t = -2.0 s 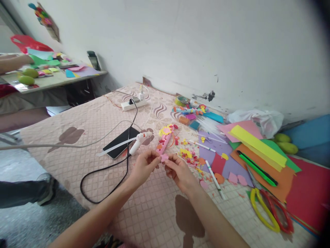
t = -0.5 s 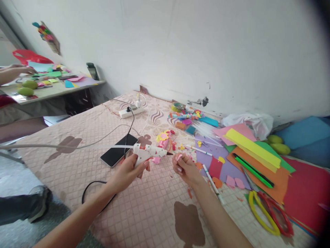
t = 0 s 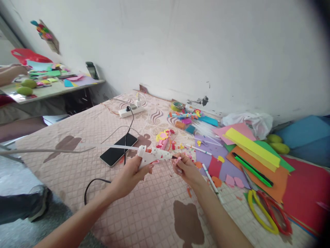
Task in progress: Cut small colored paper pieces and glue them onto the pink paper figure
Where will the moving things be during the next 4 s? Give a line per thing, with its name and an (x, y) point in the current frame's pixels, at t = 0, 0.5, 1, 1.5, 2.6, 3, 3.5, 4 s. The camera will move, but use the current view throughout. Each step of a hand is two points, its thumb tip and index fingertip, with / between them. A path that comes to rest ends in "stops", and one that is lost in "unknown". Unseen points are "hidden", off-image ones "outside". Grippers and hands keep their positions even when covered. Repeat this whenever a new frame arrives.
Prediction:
white hot glue gun: (153, 154) (153, 155) (152, 158) (154, 161) (154, 161) (142, 141) (142, 134) (140, 136)
small pink paper cutout: (178, 159) (177, 160) (177, 162) (178, 163) (178, 164) (175, 158) (169, 160) (161, 158)
left hand: (151, 165)/(149, 172) (152, 166)/(149, 172) (149, 168)/(146, 175) (151, 172)/(144, 178) (151, 172)/(144, 178) (144, 150)/(142, 145) (146, 140)/(146, 136) (138, 149)/(139, 143)
right hand: (177, 160)/(177, 161) (177, 159)/(177, 163) (180, 165)/(176, 166) (183, 167)/(177, 164) (184, 167)/(179, 164) (184, 160)/(181, 160) (169, 159)/(169, 162) (160, 158)/(163, 161)

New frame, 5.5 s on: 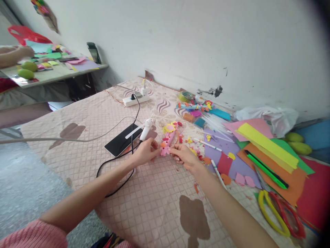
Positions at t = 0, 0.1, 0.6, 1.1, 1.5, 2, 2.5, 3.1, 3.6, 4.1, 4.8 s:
left hand: (162, 150)/(158, 148) (162, 150)/(158, 148) (162, 150)/(158, 149) (161, 150)/(159, 149) (161, 150)/(159, 149) (161, 151)/(159, 149) (161, 151)/(159, 149) (161, 151)/(159, 150) (156, 160)/(160, 151) (158, 165)/(164, 152) (159, 165)/(166, 151)
right hand: (168, 150)/(173, 153) (166, 151)/(171, 154) (164, 151)/(169, 153) (164, 151)/(169, 154) (164, 151)/(168, 154) (165, 151)/(168, 154) (165, 152)/(167, 155) (167, 149)/(170, 154) (172, 161)/(168, 153) (170, 165)/(166, 153) (169, 165)/(165, 153)

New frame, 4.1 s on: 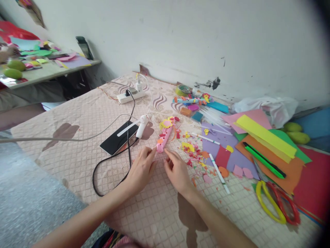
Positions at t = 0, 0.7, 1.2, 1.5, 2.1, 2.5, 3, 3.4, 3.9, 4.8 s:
left hand: (155, 161)/(160, 148) (156, 162)/(162, 147) (156, 163)/(162, 148) (157, 163)/(163, 150) (157, 161)/(163, 151) (156, 158)/(160, 150) (157, 157)/(162, 149) (156, 155)/(161, 149) (157, 150)/(157, 151) (156, 150)/(157, 151)

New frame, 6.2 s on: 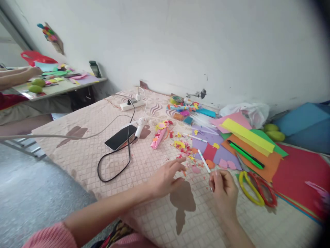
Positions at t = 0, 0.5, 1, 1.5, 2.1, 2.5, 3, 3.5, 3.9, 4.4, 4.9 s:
round pink paper piece: (196, 169) (196, 169) (196, 169) (196, 169) (196, 169) (196, 169) (196, 169) (196, 169) (201, 165) (218, 160) (220, 161)
left hand: (179, 178)/(185, 173) (191, 174)/(194, 173) (198, 213)/(196, 213) (192, 190)/(191, 189) (190, 183)/(189, 183) (185, 168)/(184, 171) (178, 159)/(177, 160) (183, 174)/(184, 172) (182, 169)/(182, 171) (183, 168)/(184, 170) (181, 161)/(177, 165)
right hand: (215, 173)/(213, 180) (227, 170)/(222, 179) (229, 168)/(224, 176) (220, 169)/(216, 177) (244, 168)/(240, 173) (227, 168)/(227, 173) (221, 169)/(221, 172) (198, 171)/(198, 169) (206, 167)/(206, 169) (220, 160)/(219, 159) (203, 162)/(199, 161)

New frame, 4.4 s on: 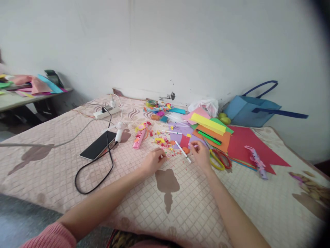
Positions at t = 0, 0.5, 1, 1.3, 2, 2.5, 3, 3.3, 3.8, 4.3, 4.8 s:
small yellow paper piece: (160, 140) (160, 140) (160, 140) (170, 135) (167, 152) (169, 159) stops
left hand: (165, 158)/(166, 160) (162, 153)/(159, 158) (164, 157)/(161, 162) (166, 156)/(163, 161) (164, 148)/(163, 153) (168, 152)/(165, 156) (170, 159)/(167, 158) (166, 156)/(166, 152) (168, 159)/(169, 158) (170, 157)/(168, 156) (170, 157)/(168, 154)
right hand: (191, 145)/(191, 145) (179, 150)/(177, 150) (165, 140)/(162, 142) (174, 137)/(171, 137) (172, 157)/(167, 155) (170, 156)/(170, 154) (172, 155)/(172, 155) (170, 157)/(173, 158) (173, 155)/(173, 157) (171, 156)/(171, 158) (171, 157)/(170, 159)

